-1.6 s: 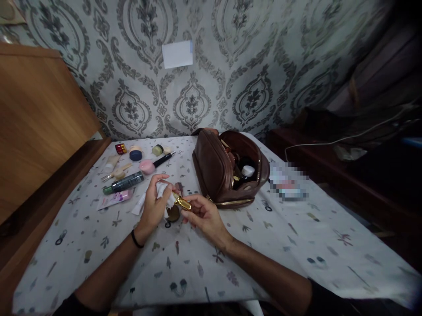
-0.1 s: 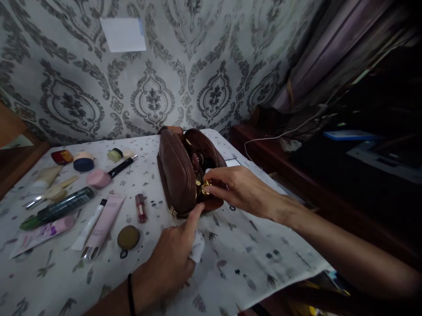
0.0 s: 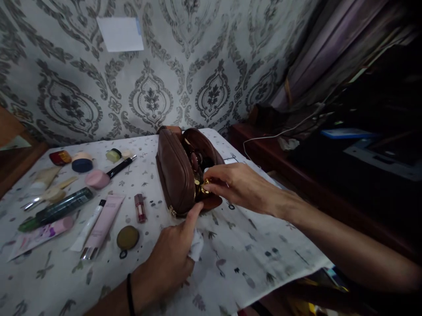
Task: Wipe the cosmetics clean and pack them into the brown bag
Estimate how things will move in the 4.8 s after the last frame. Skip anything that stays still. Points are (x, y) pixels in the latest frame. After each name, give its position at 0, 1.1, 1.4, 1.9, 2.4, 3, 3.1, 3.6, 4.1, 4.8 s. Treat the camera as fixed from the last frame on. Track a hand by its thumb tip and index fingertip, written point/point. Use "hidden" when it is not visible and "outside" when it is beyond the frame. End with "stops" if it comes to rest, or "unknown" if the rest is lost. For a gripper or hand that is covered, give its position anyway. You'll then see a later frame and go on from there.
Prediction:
gold cosmetic tube: (205, 187) (199, 185) (198, 187) stops
white wipe: (196, 246) (191, 243) (189, 237) (191, 238) (188, 240) (189, 241) (188, 241) (121, 211) (144, 203) (130, 206)
pink lip gloss tube: (140, 208) (140, 208) (140, 208) (140, 208) (140, 208) (140, 208) (140, 208) (140, 208) (140, 211) (141, 217)
left hand: (184, 254)/(200, 203) (192, 238)/(197, 203) (191, 229)/(199, 202) (192, 230)/(198, 204) (194, 230)/(197, 203) (195, 231)/(197, 202) (193, 233)/(197, 202) (126, 190)/(124, 187) (146, 204)/(145, 195) (133, 196)/(136, 192)
right hand: (204, 184)/(208, 189) (207, 191)/(205, 193) (205, 186)/(203, 191) (199, 197)/(199, 197) (204, 192)/(198, 194) (201, 189)/(197, 193) (202, 188)/(198, 192) (208, 198)/(202, 199) (157, 238)/(149, 236) (135, 231)/(136, 225)

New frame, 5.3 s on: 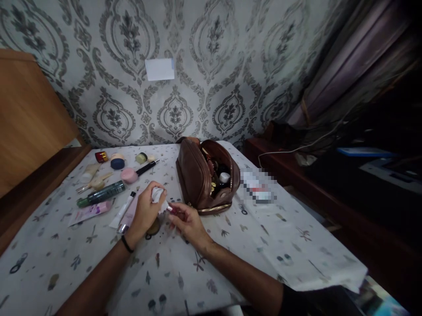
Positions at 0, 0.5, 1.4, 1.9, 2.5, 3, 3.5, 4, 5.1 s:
white wipe: (160, 198) (159, 205) (171, 216) (160, 202) (162, 203) (161, 204) (161, 207) stops
pink lip gloss tube: (171, 209) (173, 205) (168, 215) (165, 221) (167, 219) (173, 206) (178, 207) stops
left hand: (165, 191)/(163, 192) (171, 196)/(169, 196) (180, 208)/(183, 205) (168, 191)/(162, 201) (167, 191)/(165, 199) (170, 192)/(167, 197) (172, 194)/(163, 207) (173, 197)/(168, 205) (169, 191)/(168, 200)
right hand: (165, 216)/(167, 206) (177, 203)/(174, 204) (175, 206)/(167, 216) (167, 223)/(165, 217) (164, 225)/(168, 215) (171, 214)/(171, 206) (172, 211)/(172, 204) (173, 211)/(177, 207) (181, 208)/(181, 202)

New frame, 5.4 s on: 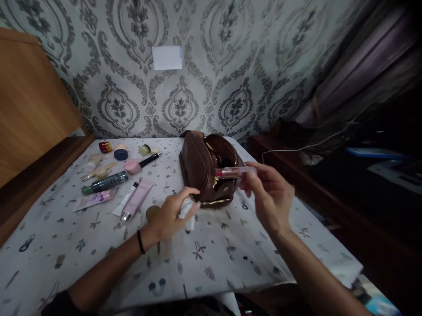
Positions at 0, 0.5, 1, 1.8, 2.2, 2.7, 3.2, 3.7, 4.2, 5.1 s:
white wipe: (187, 212) (217, 225) (215, 227) (195, 222) (197, 207) (196, 178) (194, 178) (173, 186) (135, 192) (121, 174)
pink lip gloss tube: (234, 172) (232, 181) hidden hidden hidden hidden hidden hidden hidden hidden
left hand: (199, 202)/(200, 195) (222, 218)/(227, 193) (220, 222)/(224, 196) (205, 218)/(208, 211) (201, 201)/(211, 191) (185, 176)/(202, 167) (185, 178)/(202, 166) (173, 181)/(182, 161) (142, 185)/(142, 182) (129, 167)/(130, 165)
right hand: (245, 172)/(242, 164) (236, 175)/(239, 173) (226, 184)/(220, 188) (211, 184)/(207, 167) (234, 172)/(238, 157) (235, 169)/(238, 154) (235, 169)/(239, 153) (239, 171)/(243, 156) (155, 223)/(152, 201) (154, 224)/(151, 203)

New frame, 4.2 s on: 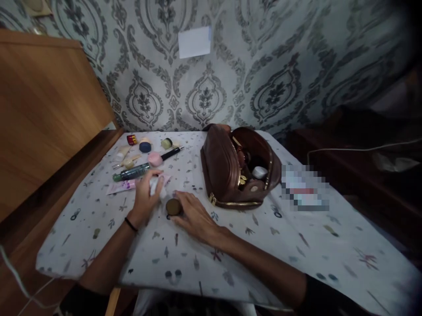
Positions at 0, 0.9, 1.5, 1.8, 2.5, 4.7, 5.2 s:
white wipe: (156, 185) (144, 167) (157, 155) (190, 191) (178, 191) hidden (168, 193)
round pink jar: (154, 159) (154, 159) (157, 153) (191, 185) (189, 190) (187, 190) (179, 192)
left hand: (163, 179)/(163, 176) (151, 160)/(152, 159) (164, 153)/(159, 149) (194, 184)/(190, 183) (182, 174)/(183, 178) unknown
right hand: (173, 217)/(172, 195) (172, 217)/(171, 197) (177, 206)/(179, 185) (183, 199)/(188, 178) (179, 200)/(182, 182) (178, 199)/(184, 178) (177, 202)/(182, 182)

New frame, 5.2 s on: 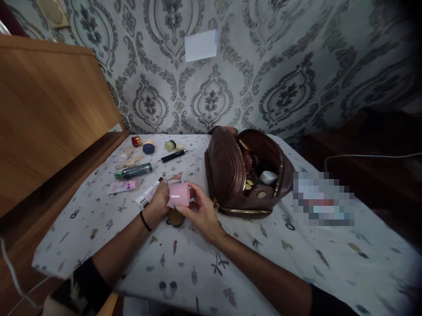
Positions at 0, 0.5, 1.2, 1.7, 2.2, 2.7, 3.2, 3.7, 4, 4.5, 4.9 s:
white wipe: (167, 195) (177, 195) (179, 186) (179, 190) (172, 185) (172, 187) (175, 187) (170, 190) (172, 186) (179, 190) (174, 195)
round pink jar: (179, 194) (189, 189) (189, 190) (185, 197) (181, 198) (182, 195) (182, 197) (179, 196) (182, 197) (186, 194) (184, 191)
left hand: (183, 172)/(180, 180) (186, 175)/(191, 181) (183, 177)/(186, 173) (188, 177)/(188, 186) (180, 173)/(178, 177) (179, 169)/(182, 177) (184, 173)/(184, 180) (172, 166)/(177, 179) (177, 170)/(179, 178) (178, 173)/(183, 169) (176, 169)/(187, 175)
right hand: (176, 205)/(183, 184) (181, 199)/(192, 184) (184, 197)/(191, 183) (180, 205)/(182, 185) (175, 208)/(183, 188) (176, 205)/(185, 188) (174, 210)/(183, 184) (180, 200)/(182, 188) (180, 200)/(181, 186) (188, 192)/(191, 190) (192, 188)/(190, 178)

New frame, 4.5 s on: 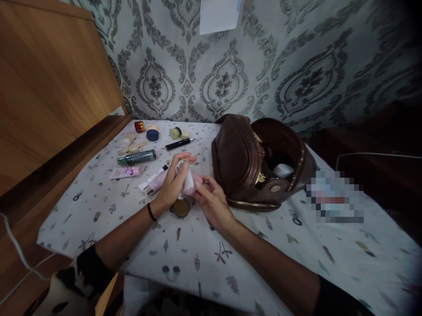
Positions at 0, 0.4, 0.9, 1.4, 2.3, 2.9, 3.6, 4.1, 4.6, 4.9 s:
white wipe: (186, 178) (180, 183) (181, 179) (174, 173) (176, 176) (180, 180) (186, 177) (196, 188) (186, 176) (182, 174)
left hand: (187, 160)/(191, 157) (184, 156)/(195, 163) (190, 164)/(190, 167) (184, 160)/(181, 164) (187, 161)/(184, 164) (195, 168)/(198, 166) (193, 164)/(197, 163) (204, 185)/(210, 175) (197, 169)/(198, 163) (190, 164)/(190, 162)
right hand: (196, 181)/(198, 179) (200, 177)/(198, 167) (200, 177)/(196, 180) (197, 178)/(194, 181) (193, 183)/(193, 181) (200, 173)/(195, 174) (191, 185)/(190, 171) (181, 198)/(184, 179) (200, 178)/(198, 177) (196, 180)/(191, 179)

